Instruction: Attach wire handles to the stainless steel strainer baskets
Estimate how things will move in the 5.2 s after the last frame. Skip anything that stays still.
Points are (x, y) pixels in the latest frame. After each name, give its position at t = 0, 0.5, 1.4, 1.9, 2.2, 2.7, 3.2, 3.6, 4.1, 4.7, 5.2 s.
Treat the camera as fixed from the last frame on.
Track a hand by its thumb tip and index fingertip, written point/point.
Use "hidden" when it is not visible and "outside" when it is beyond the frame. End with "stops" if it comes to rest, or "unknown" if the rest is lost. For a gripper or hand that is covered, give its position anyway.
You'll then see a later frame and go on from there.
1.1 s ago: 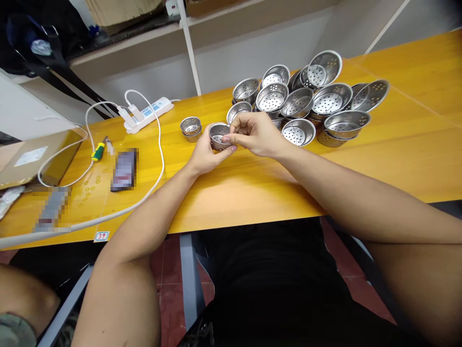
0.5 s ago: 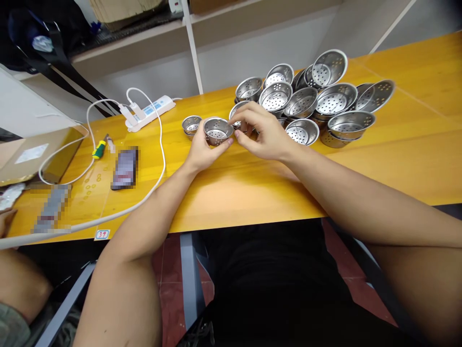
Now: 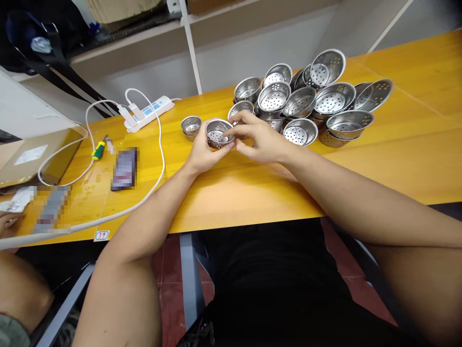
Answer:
perforated steel strainer basket with wire handle: (219, 133) (217, 133) (287, 52) (286, 59) (283, 65) (282, 74) stops
thin curved wire handle: hidden hidden hidden hidden (218, 142) (218, 142) (223, 147) (228, 150) (234, 155) (243, 157) (238, 144)
left hand: (231, 147)/(220, 122) (230, 147)/(220, 121) (225, 142)/(215, 116) (225, 140)/(214, 119) (213, 128)/(198, 114) (198, 133)/(178, 113) (200, 135)/(185, 119) (200, 132)/(184, 119) (205, 132)/(190, 122) (202, 132)/(189, 120) (197, 128)/(180, 111)
right hand: (231, 145)/(222, 138) (231, 145)/(223, 139) (285, 75)/(278, 71) (279, 82)/(276, 74) (280, 86)/(274, 79) (277, 79)/(273, 76) (222, 161)/(213, 149) (220, 161)/(210, 156) (237, 154)/(235, 159) (251, 163)/(255, 165) (241, 156)/(241, 150)

